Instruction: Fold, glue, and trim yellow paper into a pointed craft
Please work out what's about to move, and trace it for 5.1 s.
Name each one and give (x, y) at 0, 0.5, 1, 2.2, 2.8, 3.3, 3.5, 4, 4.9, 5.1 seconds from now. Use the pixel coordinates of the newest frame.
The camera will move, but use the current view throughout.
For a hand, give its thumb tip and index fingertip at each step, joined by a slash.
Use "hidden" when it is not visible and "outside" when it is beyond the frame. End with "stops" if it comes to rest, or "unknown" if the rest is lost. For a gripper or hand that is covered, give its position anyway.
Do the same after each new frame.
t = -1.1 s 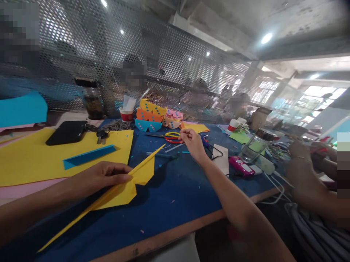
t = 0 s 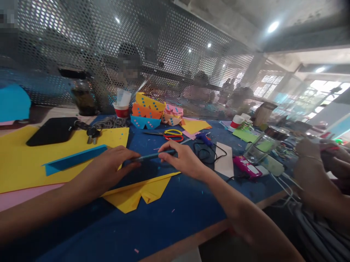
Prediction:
folded yellow paper craft: (141, 191) (141, 191) (141, 191) (141, 191) (141, 191) (156, 188) (156, 190) stops
blue pen: (155, 155) (150, 160) (150, 160) (189, 137) (186, 157) (187, 165) (188, 166) (186, 167) (183, 169) (182, 169)
clear pen cap: (137, 159) (140, 162) hidden hidden (151, 164) (142, 160) stops
left hand: (140, 159)/(140, 158) (139, 163)/(140, 166) (140, 164)/(144, 161) (108, 147)/(109, 151) (143, 164)/(149, 166) (148, 197)/(157, 187) (143, 198)/(156, 186) (138, 203)/(156, 184) (144, 203)/(157, 190) (145, 202)/(156, 190)
right hand: (156, 154)/(158, 155) (148, 162)/(151, 161) (148, 164)/(150, 162) (182, 137)/(181, 147) (184, 150)/(169, 147) (169, 157)/(163, 169) (166, 164)/(170, 172) (167, 166)/(172, 174) (161, 169)/(170, 176) (160, 170)/(169, 176)

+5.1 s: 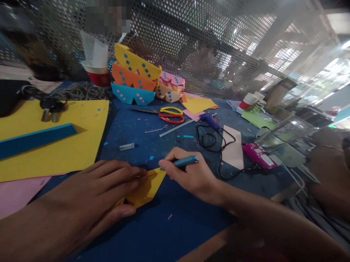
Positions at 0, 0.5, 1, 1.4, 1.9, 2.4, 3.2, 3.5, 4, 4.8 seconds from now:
folded yellow paper craft: (145, 188) (146, 186) (146, 186) (142, 183) (143, 181) (122, 195) (120, 196) (121, 196) (121, 196) (140, 184)
blue pen: (183, 162) (190, 157) (179, 164) (185, 158) (197, 149) (140, 169) (138, 176) (139, 177) (138, 177) (168, 151)
left hand: (131, 203)/(147, 183) (128, 204)/(146, 184) (133, 199)/(150, 180) (89, 182)/(114, 172) (81, 190)/(107, 190) (73, 187)/(98, 192) (77, 187)/(98, 193) (78, 187)/(98, 193) (77, 186)/(97, 193) (81, 184)/(97, 187)
right hand: (152, 163)/(165, 169) (162, 152)/(165, 162) (172, 169)/(159, 163) (180, 162)/(169, 157) (175, 141)/(167, 138) (90, 172)/(116, 178) (97, 177)/(119, 184) (103, 177)/(119, 184) (103, 178)/(122, 184) (133, 135)/(137, 144)

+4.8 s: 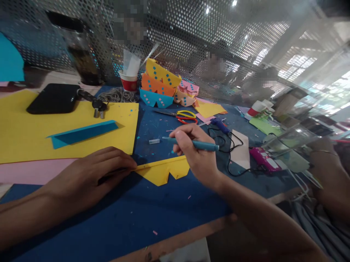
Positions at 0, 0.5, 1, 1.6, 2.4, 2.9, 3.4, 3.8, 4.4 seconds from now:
blue pen: (194, 144) (205, 135) (208, 139) (199, 144) (195, 146) (198, 147) (176, 130) (170, 129) (176, 130)
clear pen cap: (154, 141) (154, 141) (155, 139) (164, 143) (171, 145) (174, 146) (158, 126) (149, 127) (150, 128)
left hand: (128, 165)/(136, 169) (137, 153)/(140, 152) (154, 139)/(153, 139) (163, 144)/(160, 144) (166, 145)/(161, 145) (169, 148)/(160, 147) (154, 126)/(150, 125) (153, 131)/(152, 128) (163, 161)/(157, 164)
right hand: (172, 130)/(171, 138) (195, 124)/(183, 133) (192, 131)/(180, 137) (188, 133)/(175, 142) (186, 134)/(177, 145) (190, 133)/(180, 145) (184, 131)/(181, 133) (191, 155)/(194, 154) (188, 148)/(188, 151)

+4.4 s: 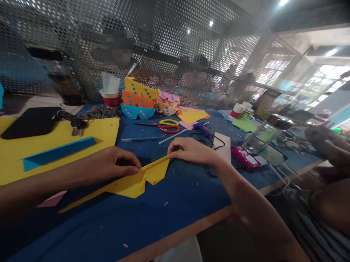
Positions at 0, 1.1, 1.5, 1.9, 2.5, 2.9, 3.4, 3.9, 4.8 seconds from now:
folded yellow paper craft: (143, 177) (139, 146) (140, 145) (140, 147) (141, 148) (141, 149) (143, 155) (145, 163) (142, 152)
left hand: (141, 171)/(138, 175) (140, 151)/(132, 153) (139, 150)/(137, 151) (143, 154)/(140, 154) (145, 156)/(141, 155) (145, 156)/(143, 155) (147, 164)/(142, 162) (144, 169)/(140, 162) (141, 155)/(135, 154)
right hand: (169, 155)/(169, 158) (139, 166)/(152, 157) (141, 176)/(149, 159) (151, 171)/(154, 159) (148, 175)/(155, 165) (146, 179)/(150, 167) (144, 161)/(154, 155) (157, 149)/(159, 148) (142, 171)/(156, 162)

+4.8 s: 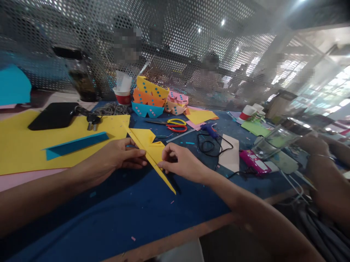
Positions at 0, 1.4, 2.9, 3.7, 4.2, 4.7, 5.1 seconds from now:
folded yellow paper craft: (151, 149) (151, 160) (153, 164) (152, 162) stops
left hand: (150, 152)/(144, 151) (138, 178)/(154, 179) (146, 179)/(154, 180) (157, 183)/(152, 182) (153, 181)/(151, 183) (143, 181)/(152, 182) (142, 183)/(152, 184)
right hand: (150, 168)/(163, 161) (160, 180)/(160, 182) (160, 194)/(168, 196) (159, 178)/(165, 185) (160, 181)/(158, 180) (159, 181)/(156, 181) (160, 180)/(156, 182)

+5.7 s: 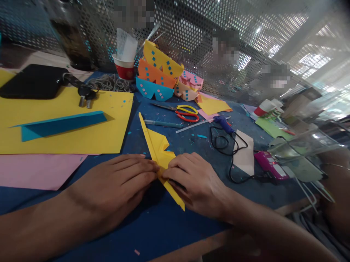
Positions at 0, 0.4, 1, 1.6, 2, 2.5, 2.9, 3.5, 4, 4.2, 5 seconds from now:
folded yellow paper craft: (160, 154) (159, 153) (158, 152) stops
left hand: (141, 182)/(159, 180) (141, 178)/(159, 178) (142, 178)/(159, 178) (140, 177)/(156, 179) (137, 179)/(159, 176) (133, 178)/(159, 176) (133, 177)/(160, 175) (134, 177)/(161, 177) (135, 178)/(162, 176) (134, 179)/(163, 176) (136, 184)/(162, 176)
right hand: (168, 177)/(162, 179) (162, 177)/(162, 177) (158, 173)/(165, 175) (162, 173)/(166, 174) (164, 171)/(166, 174) (160, 172)/(165, 173) (160, 172)/(164, 172) (164, 169)/(167, 172) (165, 169)/(166, 170) (167, 168)/(168, 168) (171, 171)/(169, 165)

